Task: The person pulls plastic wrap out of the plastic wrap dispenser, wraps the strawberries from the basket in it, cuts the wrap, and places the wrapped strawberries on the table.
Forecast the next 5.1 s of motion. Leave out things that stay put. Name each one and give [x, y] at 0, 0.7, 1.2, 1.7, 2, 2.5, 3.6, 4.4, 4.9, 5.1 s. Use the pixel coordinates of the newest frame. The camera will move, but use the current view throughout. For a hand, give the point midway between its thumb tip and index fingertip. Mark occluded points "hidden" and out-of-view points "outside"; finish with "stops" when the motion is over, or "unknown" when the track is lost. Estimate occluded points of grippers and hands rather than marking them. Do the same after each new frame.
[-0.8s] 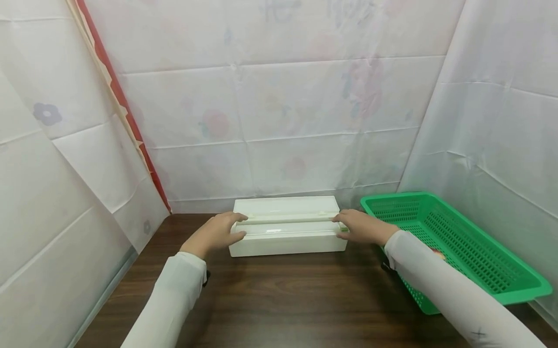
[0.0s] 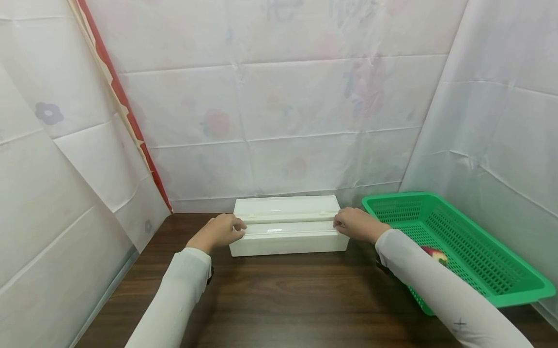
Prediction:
clear plastic wrap sheet: [289, 229] [289, 229] [289, 229] [289, 229] [289, 229] [289, 228] [289, 222] [289, 218] stops
left hand: [237, 231] [236, 233] [234, 230] [235, 227] [235, 226] [238, 229] [236, 216] [235, 209] [234, 204] [233, 201]
right hand: [330, 229] [332, 230] [331, 230] [329, 225] [328, 224] [325, 230] [328, 218] [329, 209] [331, 205] [332, 203]

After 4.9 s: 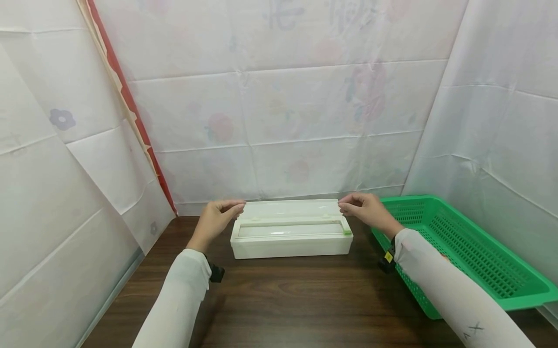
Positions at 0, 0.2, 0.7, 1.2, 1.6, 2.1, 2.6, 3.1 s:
clear plastic wrap sheet: [292, 217] [292, 216] [292, 214] [292, 210] [292, 208] [292, 205] stops
left hand: [237, 206] [236, 203] [234, 198] [232, 191] [230, 188] [229, 184] [228, 180] [226, 175]
right hand: [333, 207] [333, 205] [336, 198] [337, 191] [338, 186] [341, 183] [343, 179] [345, 175]

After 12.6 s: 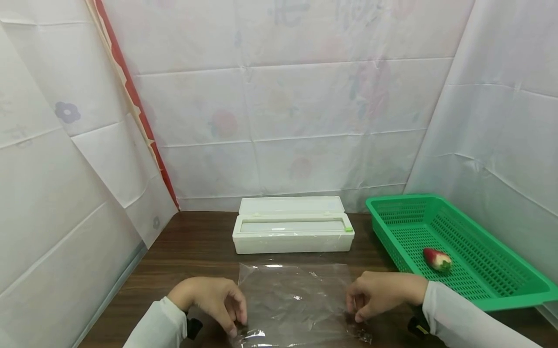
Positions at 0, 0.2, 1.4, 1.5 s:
left hand: [229, 330] [235, 318] [247, 276] [248, 275]
right hand: [347, 319] [346, 318] [352, 280] [354, 276]

